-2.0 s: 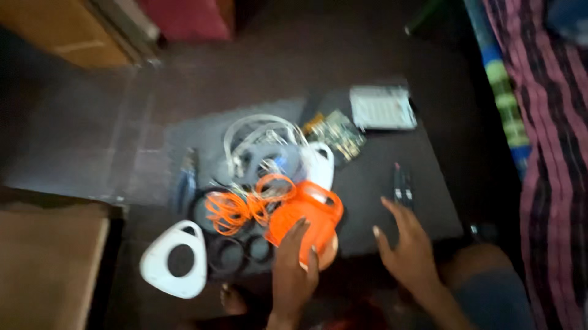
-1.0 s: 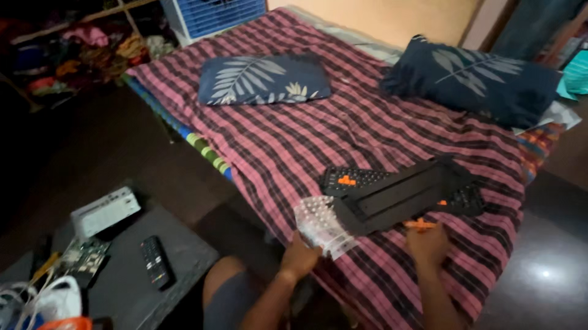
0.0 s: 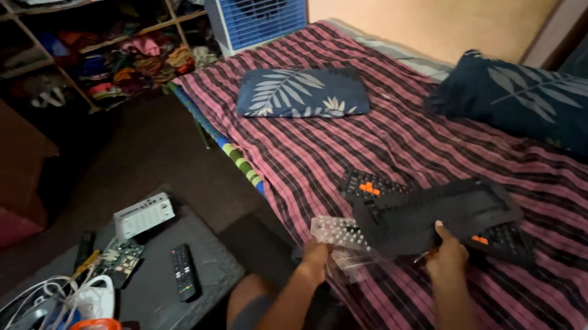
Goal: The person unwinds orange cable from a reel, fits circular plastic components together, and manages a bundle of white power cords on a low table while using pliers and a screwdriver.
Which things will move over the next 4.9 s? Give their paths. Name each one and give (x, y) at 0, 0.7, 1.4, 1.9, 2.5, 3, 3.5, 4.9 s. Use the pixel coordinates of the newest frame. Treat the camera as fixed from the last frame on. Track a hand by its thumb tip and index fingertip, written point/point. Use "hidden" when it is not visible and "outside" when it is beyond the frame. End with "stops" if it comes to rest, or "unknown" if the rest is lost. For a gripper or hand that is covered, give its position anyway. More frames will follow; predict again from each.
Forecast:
black keyboard with loose back panel: (435, 218) (333, 110) (320, 137) stops
translucent keyboard membrane: (344, 241) (279, 159) (267, 169) stops
small orange plastic piece: hidden hidden (325, 165) (336, 179) stops
left hand: (330, 247)/(330, 239) (264, 149)/(259, 147) (264, 209)/(246, 189) outside/(120, 316) outside outside outside outside
right hand: (435, 225)/(442, 223) (334, 117)/(341, 111) (326, 155)/(348, 155) (294, 223)/(311, 190) outside outside outside outside

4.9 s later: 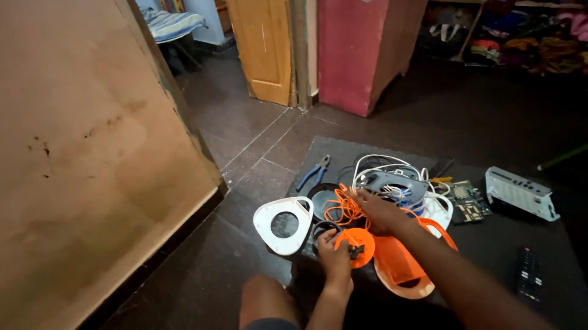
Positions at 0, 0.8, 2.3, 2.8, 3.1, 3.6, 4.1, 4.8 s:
orange reel housing: (409, 252) (409, 252) (420, 252) (422, 266) (462, 264) outside hidden hidden
orange cable with round socket disc: (354, 220) (399, 216) (411, 258) (413, 270) (455, 271) outside outside hidden
left hand: (345, 239)/(336, 230) (374, 251)/(342, 224) (412, 262)/(394, 245) (423, 277)/(395, 251) (466, 279)/(436, 240) outside outside (400, 278)/(395, 262)
right hand: (366, 229)/(344, 189) (434, 197)/(434, 193) (443, 268)/(441, 263) (439, 280)/(433, 274) (476, 283)/(466, 274) outside unknown

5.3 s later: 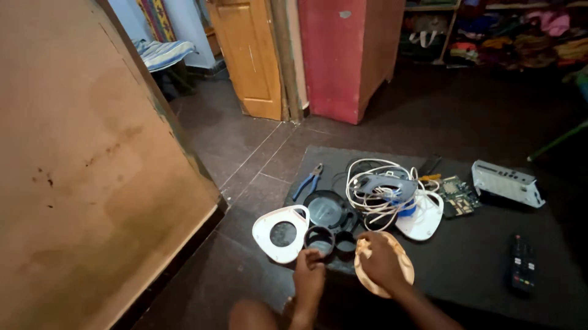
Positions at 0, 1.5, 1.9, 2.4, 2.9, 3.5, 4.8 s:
grey reel cover plate: (385, 190) outside hidden hidden hidden hidden hidden
left hand: (320, 264)/(316, 250) (548, 313)/(555, 297) outside unknown
right hand: (362, 254)/(359, 238) outside outside outside unknown

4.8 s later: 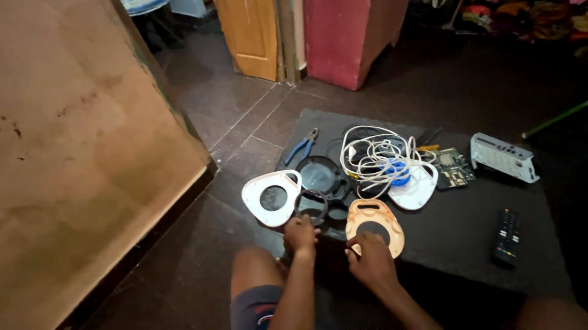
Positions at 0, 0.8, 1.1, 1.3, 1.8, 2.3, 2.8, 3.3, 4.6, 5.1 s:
peach reel cover plate: (374, 229) (368, 230) (377, 228) (380, 231) (388, 229) (379, 220) (356, 213) (375, 220) (377, 223) (359, 219)
large black plastic ring: (311, 208) (373, 234) (381, 231) (390, 223) (391, 233) (383, 229) (419, 212) (376, 224) (380, 227) (359, 221)
left hand: (306, 217)/(310, 227) (350, 234)/(340, 237) (353, 240)/(359, 238) (357, 242)/(363, 240) (368, 241)/(375, 233) (356, 237)/(365, 225) (335, 228)/(340, 219) (353, 232)/(359, 224) (357, 232)/(363, 228) (342, 214)/(350, 216)
right hand: (349, 254)/(352, 247) (385, 251)/(385, 229) (393, 243)/(392, 238) (409, 229)/(400, 230) (409, 233)/(412, 229) (426, 243)/(427, 231) (409, 230)/(415, 228) (381, 249)/(386, 240) (382, 243)/(390, 240) (362, 243)/(368, 232)

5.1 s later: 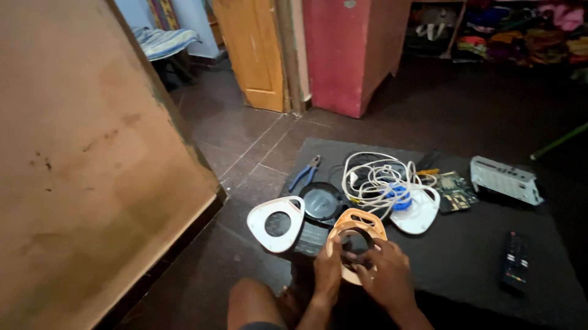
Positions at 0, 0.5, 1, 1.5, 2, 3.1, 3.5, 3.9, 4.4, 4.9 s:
peach reel cover plate: (356, 243) (289, 231) (284, 226) (303, 231) (396, 273) (380, 239) (331, 205) (327, 193) (329, 195) (340, 205)
large black plastic ring: (355, 246) (293, 234) (288, 229) (305, 235) hidden hidden hidden hidden hidden hidden
black round reel housing: (322, 203) (318, 200) (317, 197) (340, 173) (407, 248) (381, 213) (329, 184) (322, 168) (323, 169) (335, 178)
black socket disc with black wire: hidden hidden hidden hidden hidden hidden hidden hidden (386, 168) (415, 151)
bundle of white power cord: (379, 182) (379, 182) (379, 182) (379, 182) (379, 182) (379, 182) (379, 182) (368, 178) (360, 177) (382, 174)
left hand: (338, 238)/(346, 240) (285, 229)/(286, 234) (273, 220)/(282, 230) (288, 220)/(294, 223) (368, 241)/(382, 238) (363, 219)/(356, 204) (318, 197)/(324, 191) (318, 188)/(323, 183) (320, 190)/(326, 186) (328, 195)/(334, 190)
right hand: (357, 268)/(362, 256) (327, 217)/(328, 208) (320, 217)/(324, 213) (364, 176)/(368, 170) (426, 242)/(430, 238) (438, 247)/(439, 234) (398, 192)/(397, 183) (389, 165)/(390, 153) (388, 166)/(393, 164) (419, 144)/(421, 141)

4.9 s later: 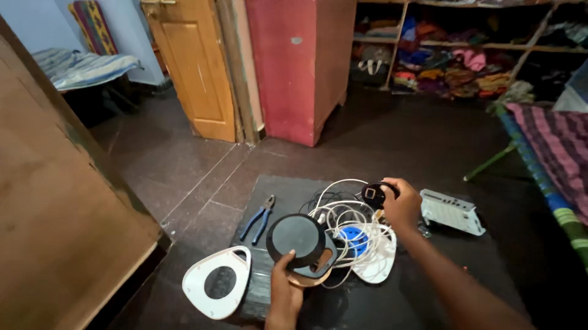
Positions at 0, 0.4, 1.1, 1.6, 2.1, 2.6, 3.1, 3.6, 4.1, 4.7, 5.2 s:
peach reel cover plate: (307, 270) (336, 295) outside outside outside stops
black round reel housing: (300, 244) (331, 268) (406, 308) outside (449, 322) stops
black socket disc with black wire: (379, 194) (415, 178) (508, 267) (494, 313) (493, 309) (478, 298) (477, 316) (461, 320) outside (437, 323) outside
bundle of white power cord: (349, 225) (363, 218) (396, 253) stops
left hand: (292, 254)/(298, 244) (312, 266)/(316, 254) (357, 296)/(367, 291) (413, 318)/(402, 300) (383, 244)/(395, 246) (411, 247)/(414, 248) (417, 307)/(413, 310) outside (373, 220)/(380, 225) outside (385, 229)/(384, 237)
right hand: (382, 187)/(383, 184) (440, 173)/(435, 165) (536, 275)/(516, 254) (517, 306)/(490, 286) (495, 279)/(480, 284) (477, 256)/(437, 267) (457, 271)/(443, 284) (438, 284)/(416, 291) outside (410, 282)/(400, 296) (415, 318)/outside

